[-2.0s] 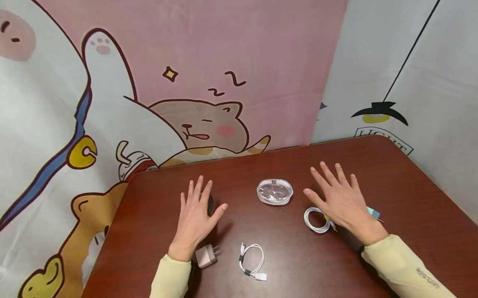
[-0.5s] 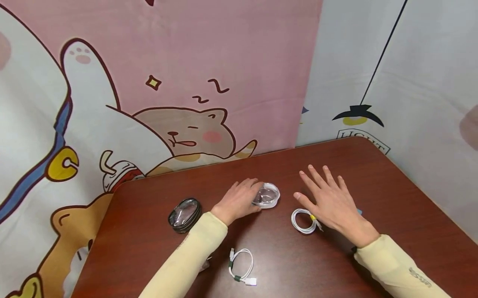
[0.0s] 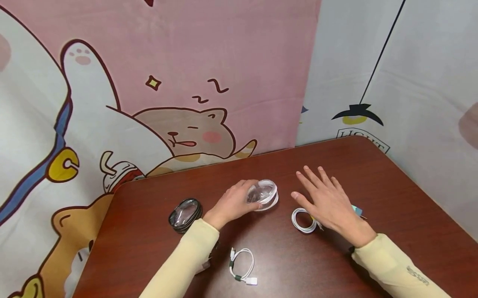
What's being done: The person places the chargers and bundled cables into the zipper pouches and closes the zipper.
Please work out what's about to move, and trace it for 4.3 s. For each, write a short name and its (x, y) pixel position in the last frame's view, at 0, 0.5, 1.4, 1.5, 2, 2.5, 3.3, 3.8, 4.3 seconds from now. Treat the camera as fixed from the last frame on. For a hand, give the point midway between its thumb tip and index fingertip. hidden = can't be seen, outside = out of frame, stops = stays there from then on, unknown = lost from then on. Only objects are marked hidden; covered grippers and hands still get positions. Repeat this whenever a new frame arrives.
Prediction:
clear zipper pouch with white trim: (263, 195) (262, 198) (258, 204) (255, 203) stops
coiled white cable with yellow tie: (304, 220) (304, 220) (304, 220) (304, 220) (304, 220) (304, 219) (290, 201) (265, 191) (258, 197)
left hand: (266, 194) (263, 197) (252, 197) (252, 197) (249, 198) (246, 197) (246, 197) (250, 196) (251, 196)
right hand: (301, 184) (288, 191) (282, 196) (284, 194) (305, 199) (312, 214) (303, 195) (281, 186) (272, 191)

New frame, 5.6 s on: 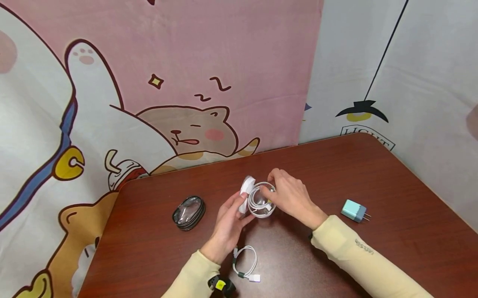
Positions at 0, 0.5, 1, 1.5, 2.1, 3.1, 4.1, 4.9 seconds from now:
right hand: (272, 186) (273, 191) (275, 192) (275, 189) (272, 201) (273, 190) (321, 181) (357, 206)

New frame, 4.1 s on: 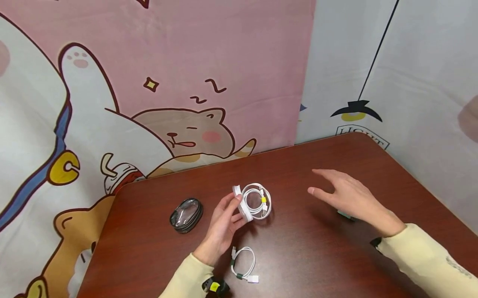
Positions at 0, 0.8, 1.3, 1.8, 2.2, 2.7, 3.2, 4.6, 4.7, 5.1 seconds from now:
clear zipper pouch with white trim: (252, 202) (252, 202) (253, 208) (255, 210) (256, 211) (256, 211) (257, 211) (252, 213) stops
coiled white cable with yellow tie: (255, 201) (254, 202) (256, 207) (257, 209) (257, 210) (258, 211) (258, 211) hidden hidden hidden
teal and blue wall charger: (346, 214) (346, 214) (349, 208) (349, 209) (347, 207) (333, 199) (304, 196) (258, 212) (258, 212) (255, 208)
right hand: (317, 181) (353, 205) (352, 208) (353, 210) (351, 208) (337, 200) (307, 196) (262, 213) stops

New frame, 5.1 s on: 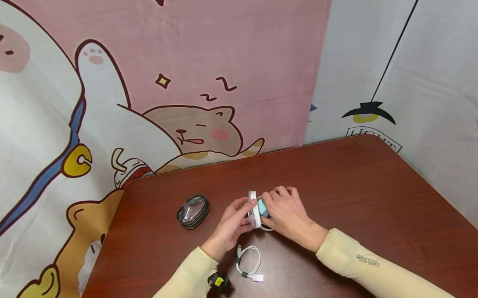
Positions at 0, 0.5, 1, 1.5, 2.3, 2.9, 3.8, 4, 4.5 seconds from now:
clear zipper pouch with white trim: (258, 212) (259, 212) (264, 212) (263, 211) (263, 211) (265, 212) (261, 206) (259, 203) (258, 201)
coiled white cable with yellow tie: hidden hidden (267, 216) (267, 215) (269, 215) (268, 215) (262, 211) (260, 208) (258, 206)
teal and blue wall charger: (264, 207) (265, 208) (266, 208) (265, 207) (266, 207) (263, 207) (261, 202) (259, 199) (258, 197)
left hand: (257, 200) (257, 200) (257, 201) (257, 201) (260, 201) (267, 205) (255, 199) (257, 197) (263, 197)
right hand: (268, 209) (269, 212) (282, 194) (275, 199) (274, 197) (273, 199) (274, 198) stops

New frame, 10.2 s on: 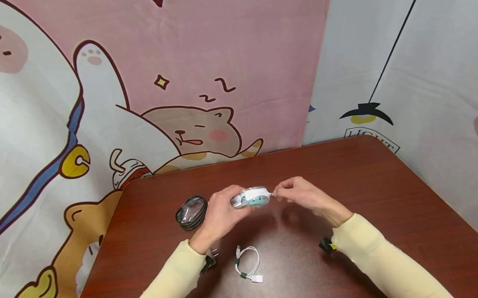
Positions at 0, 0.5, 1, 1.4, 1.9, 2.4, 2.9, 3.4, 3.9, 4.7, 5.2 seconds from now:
clear zipper pouch with white trim: (251, 198) (245, 195) (243, 195) (243, 196) (244, 198) (245, 199) (243, 198) (240, 196) (239, 193) (246, 199) (246, 200)
teal and blue wall charger: (254, 200) (247, 191) (242, 188) (241, 189) (242, 192) (244, 194) (241, 193) (238, 190) (238, 186) (244, 195) (244, 196)
left hand: (256, 202) (252, 193) (250, 191) (250, 192) (251, 194) (253, 196) (250, 195) (246, 192) (244, 189) (251, 189) (250, 191)
right hand: (280, 196) (276, 181) (267, 180) (264, 182) (264, 185) (268, 183) (270, 185) (271, 189) (269, 193) (270, 185) (270, 185)

